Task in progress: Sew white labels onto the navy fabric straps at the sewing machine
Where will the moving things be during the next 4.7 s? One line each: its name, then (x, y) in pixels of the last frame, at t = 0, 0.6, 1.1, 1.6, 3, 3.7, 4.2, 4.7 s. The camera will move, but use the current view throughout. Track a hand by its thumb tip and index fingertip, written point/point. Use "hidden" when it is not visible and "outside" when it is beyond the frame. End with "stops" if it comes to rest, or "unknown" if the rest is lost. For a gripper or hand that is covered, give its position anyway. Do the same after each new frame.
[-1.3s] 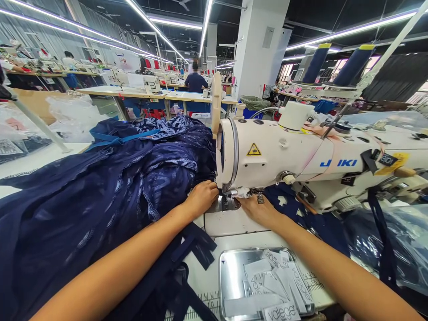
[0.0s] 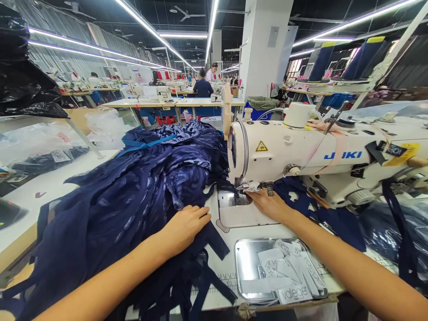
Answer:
navy fabric strap: (213, 234) (195, 209) (243, 207) (234, 220) (227, 223) (228, 214) (242, 195) (239, 202)
small navy fabric tab: hidden hidden hidden hidden hidden hidden (273, 180) (258, 197)
left hand: (194, 221)/(207, 223) (187, 211)/(196, 214) (239, 200)/(242, 206) (239, 216)/(238, 220) (243, 208)/(238, 213) (243, 211)/(241, 211) (240, 204)/(238, 212) (239, 211)/(236, 215)
right hand: (256, 197)/(246, 194) (254, 197)/(248, 197) (253, 195)/(249, 196) (255, 194)/(251, 193) (241, 202)/(241, 205) (240, 206)/(242, 209) (275, 184)/(277, 182) (263, 196)/(262, 201)

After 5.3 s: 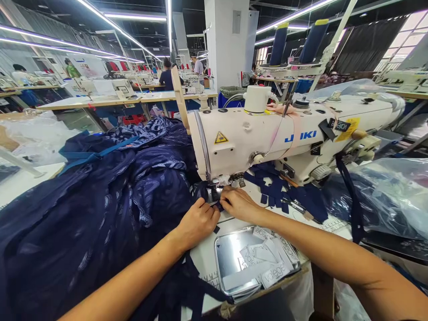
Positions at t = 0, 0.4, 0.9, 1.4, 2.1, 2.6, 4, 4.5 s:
navy fabric strap: (217, 207) (218, 208) (215, 208) (215, 199) (215, 197) (216, 196) (211, 194) (210, 195)
small navy fabric tab: (221, 204) (221, 206) (217, 207) (219, 200) (219, 199) (220, 197) (214, 193) (214, 194)
left hand: (216, 212)/(215, 212) (215, 212)/(214, 213) (211, 218)/(211, 217) (215, 212)/(220, 212) (217, 209)/(221, 210) (217, 207)/(221, 208) (204, 203)/(210, 200) (197, 205)/(207, 198)
right hand: (222, 201)/(224, 207) (221, 203)/(219, 207) (225, 213)/(222, 213) (231, 199)/(219, 197) (231, 196)/(218, 195) (229, 193)/(217, 192) (224, 201)/(216, 198) (226, 200)/(219, 201)

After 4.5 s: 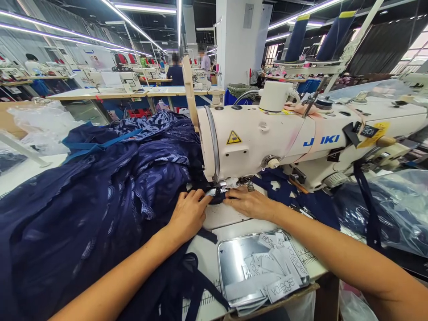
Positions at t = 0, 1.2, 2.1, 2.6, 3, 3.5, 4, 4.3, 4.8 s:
left hand: (201, 205)/(211, 199) (214, 203)/(216, 204) (201, 209)/(219, 203) (207, 199)/(215, 196) (210, 199)/(209, 190) (208, 198)/(212, 191) (209, 196)/(212, 190) (211, 194)/(212, 190) (198, 218)/(203, 215)
right hand: (232, 203)/(224, 203) (231, 204)/(222, 203) (228, 204)/(223, 200) (228, 201)/(222, 192) (231, 208)/(232, 197) (239, 202)/(237, 206) (235, 204)/(232, 207) (232, 204)/(230, 207) (240, 191)/(237, 192)

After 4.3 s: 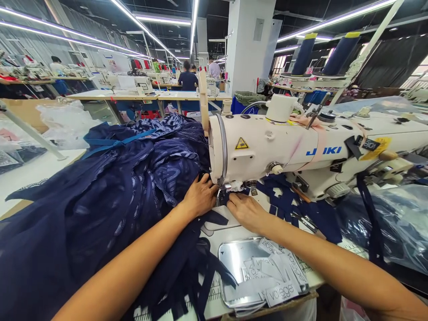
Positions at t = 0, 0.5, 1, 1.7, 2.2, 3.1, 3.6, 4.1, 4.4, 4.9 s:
pile of navy garments: (117, 201) (117, 201) (117, 201) (117, 201) (89, 228) (69, 231) (63, 236) (38, 242) (48, 231) (80, 239)
left hand: (215, 195)/(216, 192) (201, 218)/(206, 215) (234, 208)/(236, 215) (156, 241)/(150, 251) (232, 254)/(226, 260) (168, 235)/(164, 231) (56, 257)/(32, 267) (57, 256)/(40, 268) (71, 258)/(54, 271) outside
right hand: (235, 207)/(232, 209) (243, 195)/(240, 196) (242, 198)/(241, 199) (210, 230)/(206, 230) (180, 177)/(179, 171) (184, 217)/(180, 202) (148, 197)/(149, 199) outside (103, 303)/(103, 285) outside

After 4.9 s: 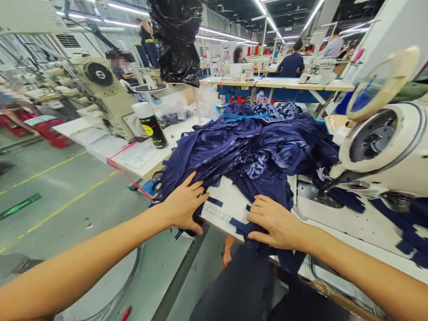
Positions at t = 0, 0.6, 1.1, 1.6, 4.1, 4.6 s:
pile of navy garments: (234, 160) (232, 154) (240, 160) (257, 150) stops
navy fabric strap: hidden hidden hidden hidden (307, 188) (320, 197)
left hand: (202, 231)/(209, 196) (190, 206)/(201, 194) (233, 198)/(241, 192) (283, 193)/(288, 194) (304, 187)/(306, 190) (322, 194)/(321, 197)
right hand: (247, 237)/(254, 228) (247, 239)/(250, 228) (258, 286)/(261, 261) (316, 208)/(302, 203) unknown

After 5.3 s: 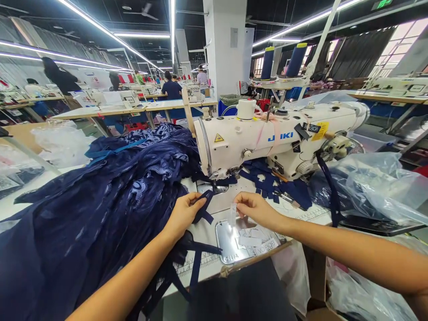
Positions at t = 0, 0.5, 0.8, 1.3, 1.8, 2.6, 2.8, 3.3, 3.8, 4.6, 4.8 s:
navy fabric strap: (204, 203) (205, 206) (207, 211) (202, 209) (207, 211) (205, 213) (205, 213) (207, 214) (218, 190) (216, 199) (216, 199)
white label: (233, 213) (209, 205) (211, 204) (206, 202) (209, 204) (208, 210) (209, 210) (211, 211) hidden hidden hidden
small navy fabric tab: hidden hidden hidden hidden hidden hidden hidden hidden (246, 167) (232, 188) (230, 185)
left hand: (210, 200)/(208, 202) (211, 198)/(211, 206) (212, 198)/(212, 207) (210, 201)/(207, 207) (214, 205)/(211, 207) (214, 208)/(211, 208) (214, 207)/(212, 208) (215, 209)/(213, 212) (217, 197)/(216, 202) (213, 202)/(212, 206) (213, 202)/(212, 207)
right hand: (237, 208)/(235, 211) (216, 200)/(215, 200) (215, 199)/(214, 199) (214, 193)/(211, 195) (211, 196)/(214, 201) (209, 202)/(214, 203) (209, 201)/(214, 203) (220, 199)/(221, 198) (250, 174)/(247, 175) (236, 200)/(238, 201) (232, 198)/(236, 203)

